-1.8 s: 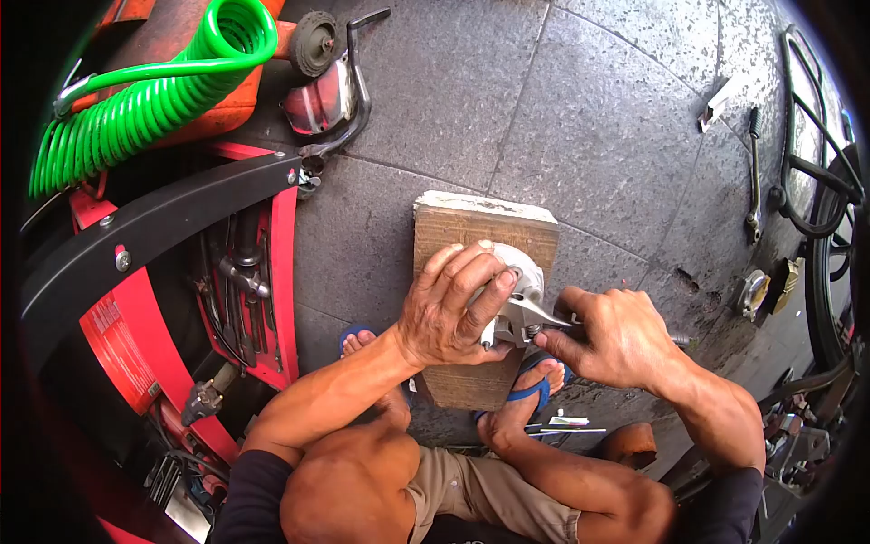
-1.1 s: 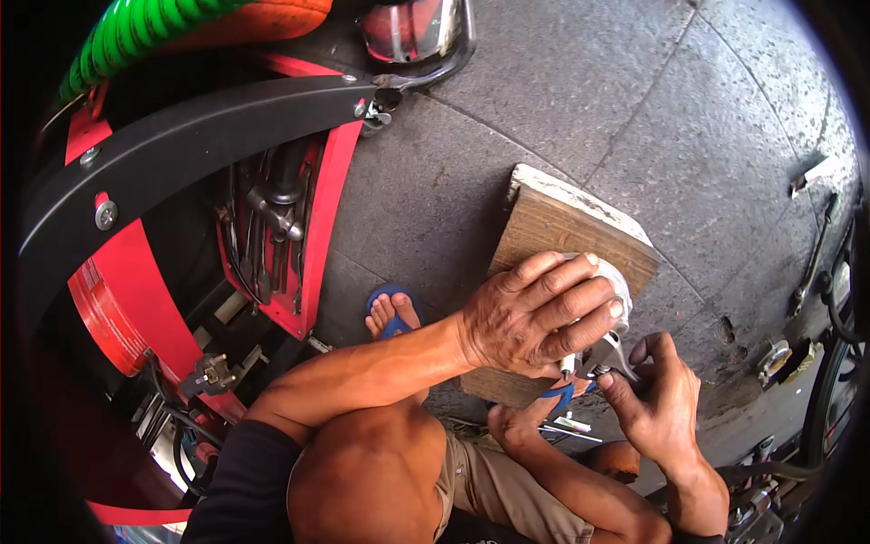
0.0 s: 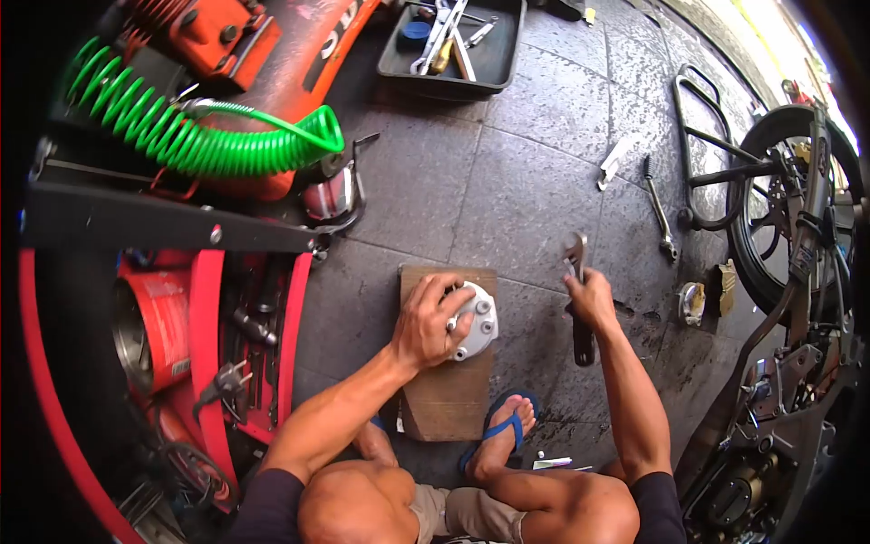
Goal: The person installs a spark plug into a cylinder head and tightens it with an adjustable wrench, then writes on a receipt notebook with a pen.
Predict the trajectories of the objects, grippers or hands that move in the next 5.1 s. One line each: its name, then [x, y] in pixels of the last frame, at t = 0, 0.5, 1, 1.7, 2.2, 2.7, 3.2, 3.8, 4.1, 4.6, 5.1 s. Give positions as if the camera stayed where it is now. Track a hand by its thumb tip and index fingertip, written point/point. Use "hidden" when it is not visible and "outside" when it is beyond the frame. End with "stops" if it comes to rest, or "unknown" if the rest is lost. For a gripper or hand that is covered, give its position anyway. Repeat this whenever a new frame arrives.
silver cylinder head with spark plug: [468, 320] [449, 333] [446, 321] [451, 307] [449, 313] [448, 313] [456, 307] [484, 377] [471, 321] [449, 328] [452, 324]
adjustable wrench with black handle: [580, 299] [573, 255] stops
left hand: [475, 316]/[469, 288] [427, 282]/[477, 290] [416, 300]/[455, 301] [427, 287]/[434, 290] [405, 284]/[431, 280] [431, 331]/[431, 301] [446, 328]/[452, 302] [441, 386]/[462, 368] [457, 357]/[470, 324] [425, 332]/[442, 315] [431, 335]/[442, 317]
right hand: [566, 275]/[570, 281] [481, 315]/[471, 282] [465, 295]/[463, 273] [478, 294]/[478, 272] [484, 303]/[486, 283] [496, 316]/[495, 286] [513, 313]/[499, 281] [551, 403]/[565, 337] [522, 322]/[520, 297] [478, 341]/[489, 322] [481, 328]/[493, 321]

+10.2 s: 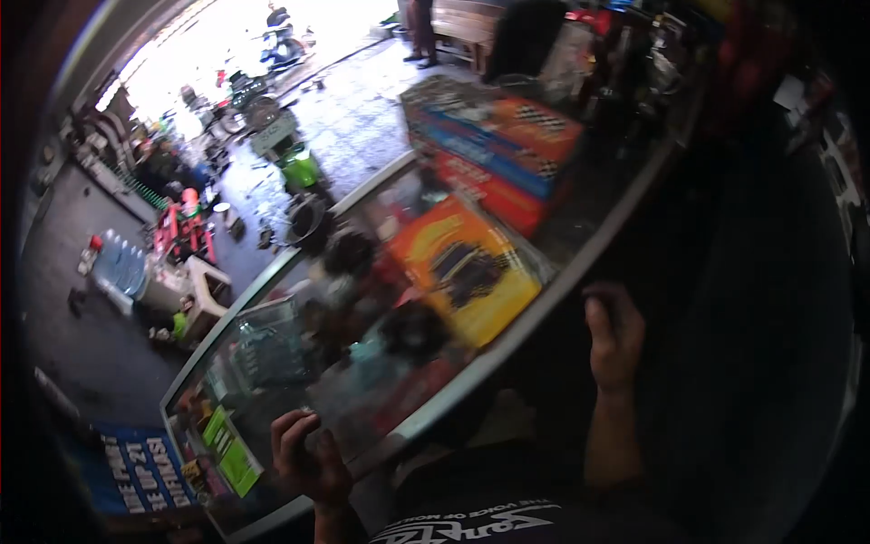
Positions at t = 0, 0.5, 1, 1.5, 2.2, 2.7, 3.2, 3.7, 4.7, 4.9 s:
black pen: hidden hidden hidden hidden hidden hidden [240, 446] [239, 420] [253, 400] [251, 400]
left hand: [323, 429]/[316, 422] [392, 398]/[385, 393] [411, 391]/[400, 383] [488, 356]/[450, 312] [268, 475]/[253, 468] [209, 465]/[191, 450] [225, 470]/[207, 445] [243, 473]/[227, 450] [205, 456]/[214, 460] [206, 461]/[216, 463]
right hand: [594, 303]/[588, 296] [587, 261]/[594, 255] [625, 229]/[628, 228] [591, 250]/[582, 237] [513, 229]/[506, 198] [461, 205]/[500, 174] [247, 469]/[244, 447] [240, 428]/[242, 420] [256, 422]/[252, 397] [257, 421]/[253, 402]

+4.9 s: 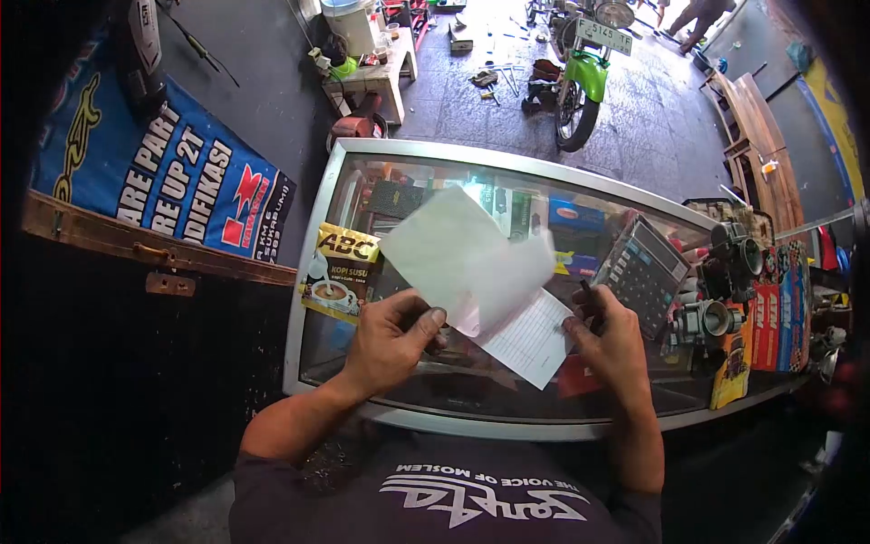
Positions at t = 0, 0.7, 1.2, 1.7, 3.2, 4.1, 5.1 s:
green receipt notebook: [492, 302] [481, 285] [475, 285] [480, 287] [481, 279] [471, 288] [475, 283]
black pen: [589, 299] [614, 305] [606, 309] [621, 303] [511, 306] [575, 341] [554, 337]
left hand: [440, 309]/[443, 316] [470, 339]/[478, 309] [461, 340]/[467, 305] [466, 342]/[466, 311] [447, 338]/[461, 313] [460, 336]/[464, 313] [456, 346]/[458, 336]
right hand: [573, 322]/[581, 299] [590, 310]/[599, 296] [574, 321]/[586, 316] [590, 309]/[586, 319] [507, 341]/[479, 300] [536, 334]/[533, 318] [511, 336]/[516, 325]

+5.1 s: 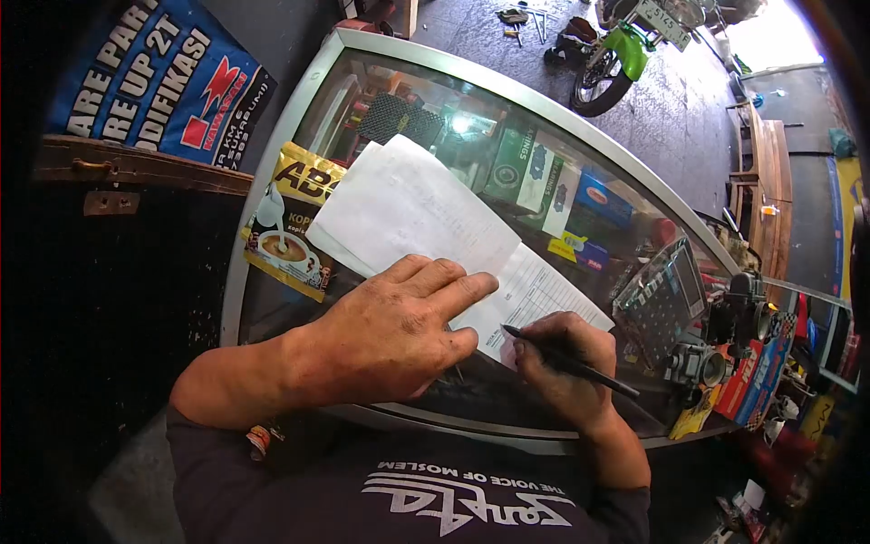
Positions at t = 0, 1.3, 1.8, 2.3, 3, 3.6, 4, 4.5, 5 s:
black pen: [571, 362] [575, 358] [573, 378] [581, 372] [575, 373] [577, 370] [579, 368] [579, 366] [573, 380]
right hand: [519, 346]/[528, 334] [519, 344]/[529, 330] [522, 366]/[532, 355] [532, 359]/[539, 348] [527, 361]/[535, 349] [530, 355]/[537, 348] [530, 352]/[539, 343] [531, 349]/[540, 338] [525, 369]/[536, 358]

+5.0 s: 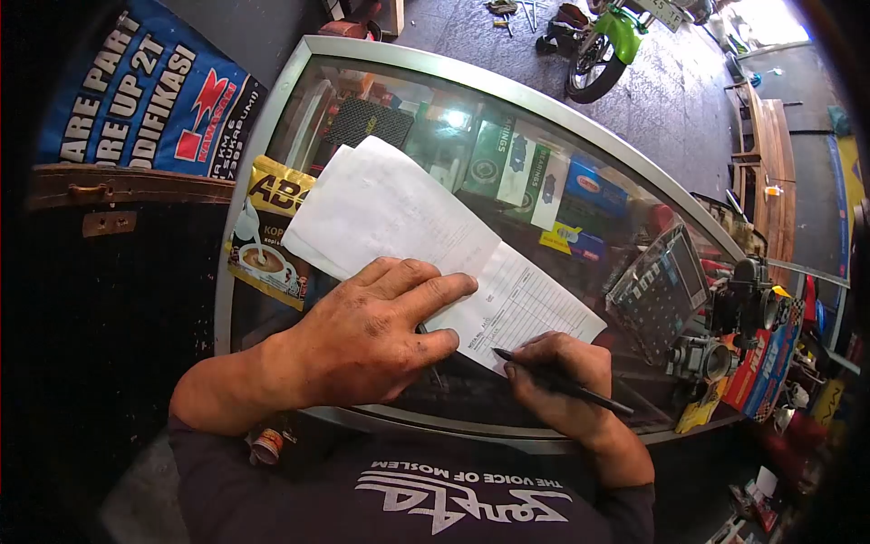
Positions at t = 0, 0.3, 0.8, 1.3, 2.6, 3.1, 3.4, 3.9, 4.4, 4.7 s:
black pen: [563, 381] [568, 378] [570, 374] [569, 371] [575, 366] [575, 364] [577, 363] [577, 359] stops
right hand: [512, 370]/[523, 359] [518, 364]/[526, 353] [519, 360]/[528, 351] [514, 359]/[528, 347] [521, 349]/[531, 339] [520, 349]/[530, 339] [523, 345]/[534, 337] [524, 342]/[533, 334] [524, 347]/[533, 337] [530, 340]/[539, 330]

